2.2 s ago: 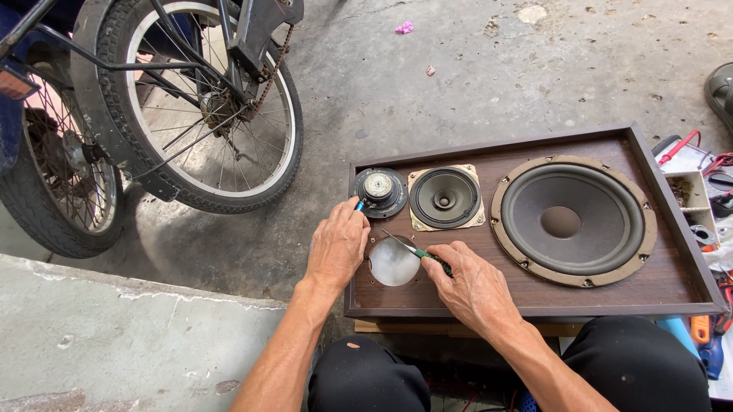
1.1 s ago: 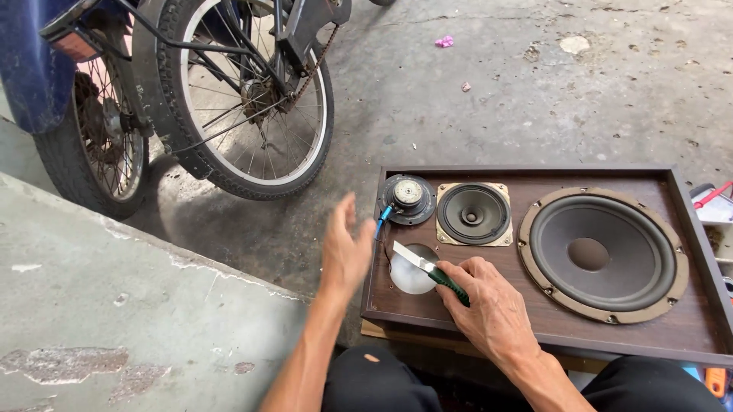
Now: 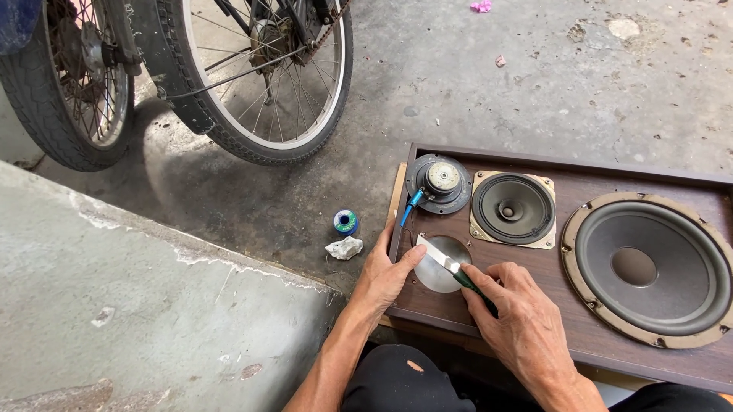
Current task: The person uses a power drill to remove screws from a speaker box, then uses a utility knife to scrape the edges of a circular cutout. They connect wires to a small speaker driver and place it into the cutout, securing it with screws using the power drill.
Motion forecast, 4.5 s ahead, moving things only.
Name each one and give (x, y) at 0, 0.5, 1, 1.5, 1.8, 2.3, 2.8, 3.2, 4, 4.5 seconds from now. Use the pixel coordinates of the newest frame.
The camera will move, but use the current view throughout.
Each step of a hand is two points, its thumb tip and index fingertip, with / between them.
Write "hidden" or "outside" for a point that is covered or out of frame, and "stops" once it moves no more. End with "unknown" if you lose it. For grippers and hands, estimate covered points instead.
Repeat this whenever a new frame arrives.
green-handled utility knife: (457, 271) (456, 268) (457, 265) (459, 269) (461, 265) (482, 263) (471, 268) (457, 270) (457, 266) (466, 268)
left hand: (424, 245)/(397, 218) (423, 244)/(396, 215) (423, 244)/(393, 218) (425, 244)/(394, 218) (427, 246)/(395, 217) (421, 235)/(387, 214) (415, 220)/(397, 218) (422, 247)/(389, 219) stops
right hand: (469, 294)/(468, 266) (468, 288)/(466, 263) (468, 285)/(465, 260) (470, 290)/(467, 263) (472, 287)/(471, 260) (491, 287)/(490, 260) (480, 291)/(480, 262) (467, 290)/(467, 265) (469, 286)/(468, 262) (476, 291)/(476, 264)

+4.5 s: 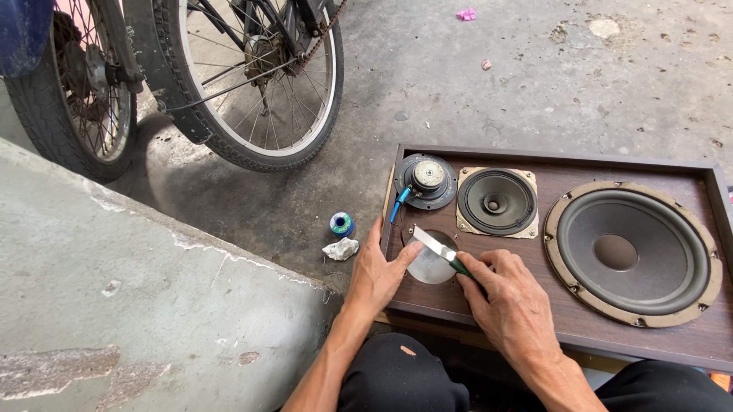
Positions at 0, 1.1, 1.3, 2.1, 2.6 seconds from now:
green-handled utility knife: (452, 259) (490, 244) (500, 242) (591, 231) (576, 237)
left hand: (415, 241)/(377, 216) (460, 274)/(425, 255) (452, 271)/(425, 258) (427, 266)/(428, 227) (414, 234)/(433, 237)
right hand: (462, 280)/(461, 254) (498, 264)/(497, 240) (506, 261)/(506, 237) (600, 253)/(590, 235) (585, 256)/(579, 237)

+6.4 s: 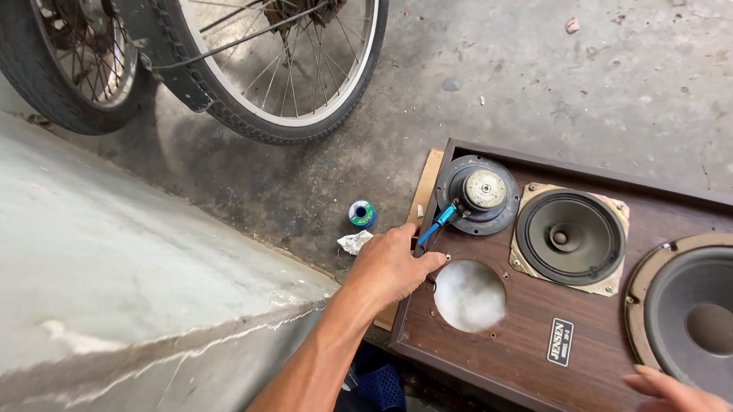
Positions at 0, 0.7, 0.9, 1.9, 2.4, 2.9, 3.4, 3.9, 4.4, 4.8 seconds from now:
left hand: (441, 258)/(421, 256) (463, 265)/(439, 260) (451, 262)/(417, 252) (478, 266)/(440, 230) (395, 197)/(405, 214) (398, 209)/(419, 192) (329, 256)/(305, 184) (334, 221)/(323, 162) (281, 223)/(272, 173) (287, 219)/(285, 170)
right hand: outside/(626, 363) outside outside unknown

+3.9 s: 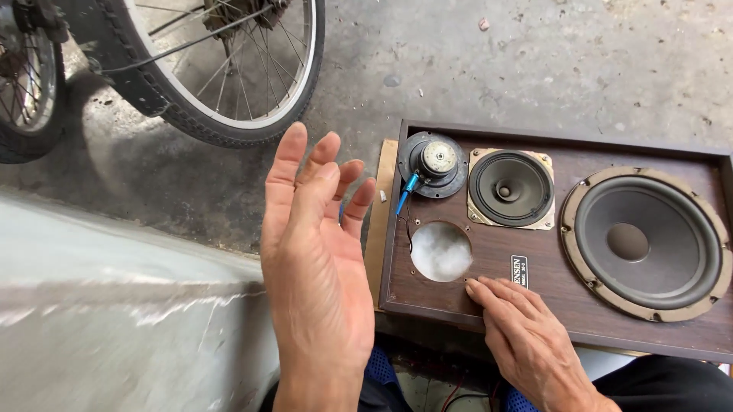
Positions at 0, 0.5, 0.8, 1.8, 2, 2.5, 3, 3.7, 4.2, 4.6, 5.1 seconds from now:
small round black speaker driver: (434, 165) (434, 165) (434, 165) (434, 165) (434, 165) (451, 159) (548, 210) (531, 207) (527, 211) (526, 215) (547, 242)
left hand: (325, 169)/(300, 132) (270, 190)/(254, 147) (272, 189)/(263, 147) (281, 180)/(271, 152) (287, 170)/(282, 143) (330, 159)/(330, 130) (482, 226)/(483, 206) (497, 232)/(492, 211) (497, 232)/(495, 216) (493, 238)/(494, 217) (518, 284)/(525, 237)
right hand: (487, 312)/(474, 284) (485, 310)/(477, 312) (421, 313)/(423, 310) (489, 220)/(489, 211) (437, 175)/(449, 126) (454, 183)/(455, 136) (533, 243)/(595, 210) (515, 232)/(568, 221) (509, 234)/(559, 234) (512, 236)/(555, 242) (535, 259)/(561, 265)

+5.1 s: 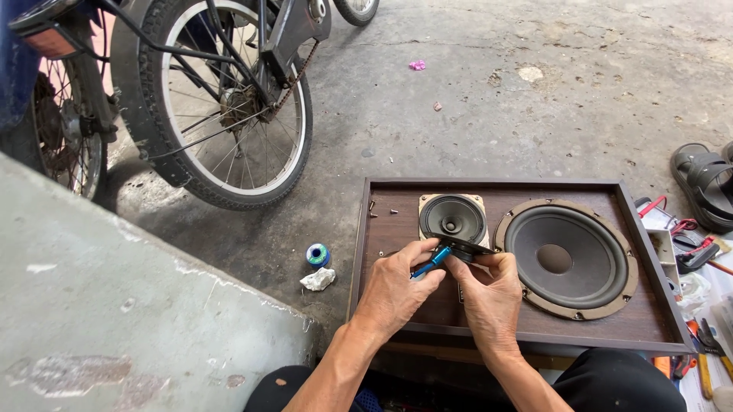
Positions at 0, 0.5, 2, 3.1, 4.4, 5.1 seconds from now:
small round black speaker driver: (463, 247) (460, 252) (456, 253) (455, 252) (411, 267) (408, 276)
left hand: (438, 275)/(441, 242) (441, 260)/(442, 248) (410, 283)/(408, 280) (420, 278)/(418, 286) (384, 268)/(394, 242) (418, 299)/(393, 247)
right hand: (449, 257)/(472, 262) (449, 260)/(464, 273) (447, 263)/(462, 275) (447, 263)/(463, 277) (417, 300)/(420, 294) (413, 321)/(410, 297)

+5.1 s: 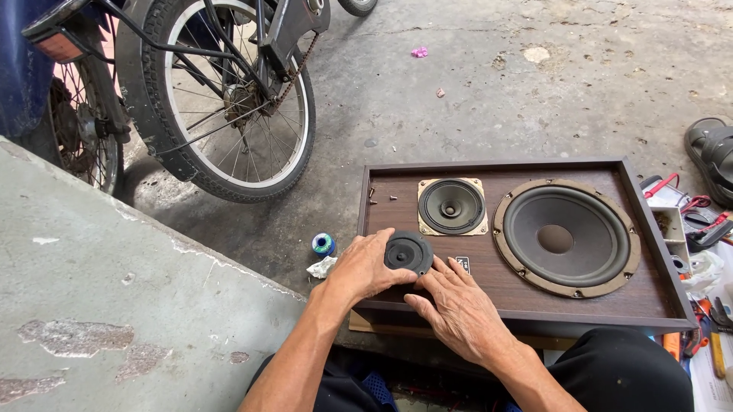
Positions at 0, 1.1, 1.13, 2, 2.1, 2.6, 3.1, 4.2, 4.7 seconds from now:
left hand: (415, 278)/(391, 230) (400, 273)/(390, 216) (393, 265)/(384, 212) (399, 285)/(372, 239) stops
right hand: (409, 299)/(407, 277) (445, 282)/(427, 248) (444, 283)/(428, 248) (443, 280)/(431, 242) (444, 277)/(430, 241) (443, 277)/(431, 242) (442, 276)/(432, 240) (440, 266)/(427, 238) (440, 269)/(430, 242)

